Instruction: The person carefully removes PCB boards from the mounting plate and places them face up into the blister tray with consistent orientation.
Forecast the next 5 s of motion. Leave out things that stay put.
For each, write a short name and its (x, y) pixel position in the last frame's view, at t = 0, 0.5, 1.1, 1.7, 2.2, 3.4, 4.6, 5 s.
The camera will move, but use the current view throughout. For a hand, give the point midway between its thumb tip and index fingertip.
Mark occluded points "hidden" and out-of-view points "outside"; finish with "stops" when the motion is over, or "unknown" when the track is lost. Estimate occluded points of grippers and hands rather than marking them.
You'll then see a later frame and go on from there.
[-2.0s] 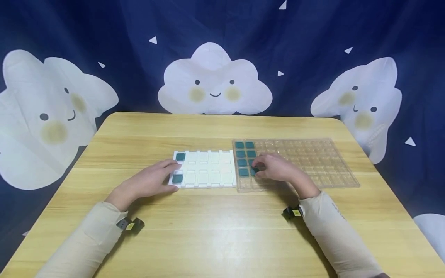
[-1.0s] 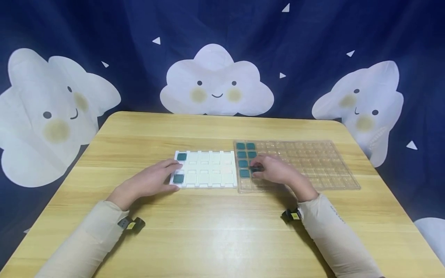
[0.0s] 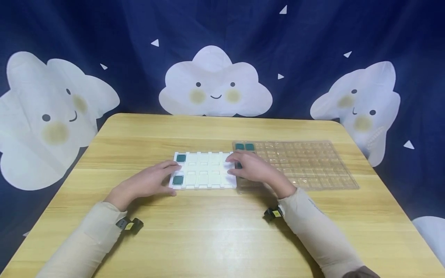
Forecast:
small green square PCB: (181, 158) (181, 158) (181, 158) (181, 158) (181, 158) (181, 157) (204, 153) (219, 155)
right hand: (226, 168) (210, 164) (195, 159) (184, 158) (180, 157) (176, 159) (200, 154) (216, 155)

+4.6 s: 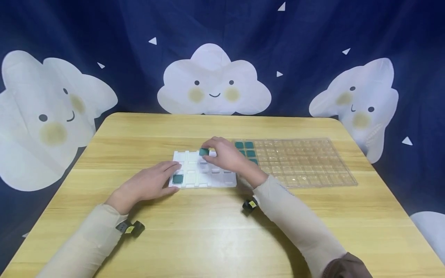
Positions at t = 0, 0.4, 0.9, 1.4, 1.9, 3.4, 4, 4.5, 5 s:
small green square PCB: (204, 152) (219, 154) (236, 155) (243, 160) (250, 166) (245, 182) stops
right hand: (200, 153) (216, 154) (232, 156) (241, 161) (247, 168) (243, 185) (243, 184) (238, 180) (217, 177)

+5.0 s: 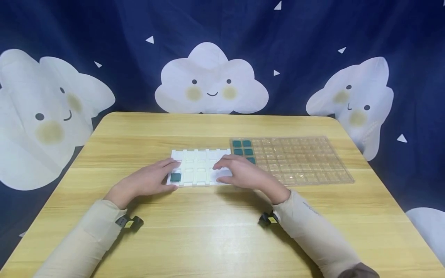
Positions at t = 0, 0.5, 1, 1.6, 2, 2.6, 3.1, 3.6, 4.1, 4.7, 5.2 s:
small green square PCB: (176, 178) (176, 178) (176, 178) (176, 178) (176, 178) (175, 177) (175, 177) (180, 177) (189, 172) (203, 167) (215, 168)
right hand: (214, 175) (196, 171) (182, 173) (173, 176) (171, 179) (171, 180) (171, 178) (177, 178) (186, 173) (199, 168) (211, 168)

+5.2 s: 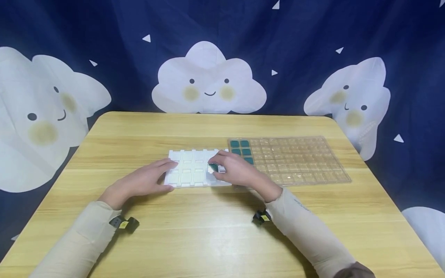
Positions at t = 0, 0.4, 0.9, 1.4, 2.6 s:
small green square PCB: (213, 168) (220, 168) (228, 170) (238, 170) (252, 177)
right hand: (209, 169) (216, 170) (225, 171) (234, 170) (249, 178)

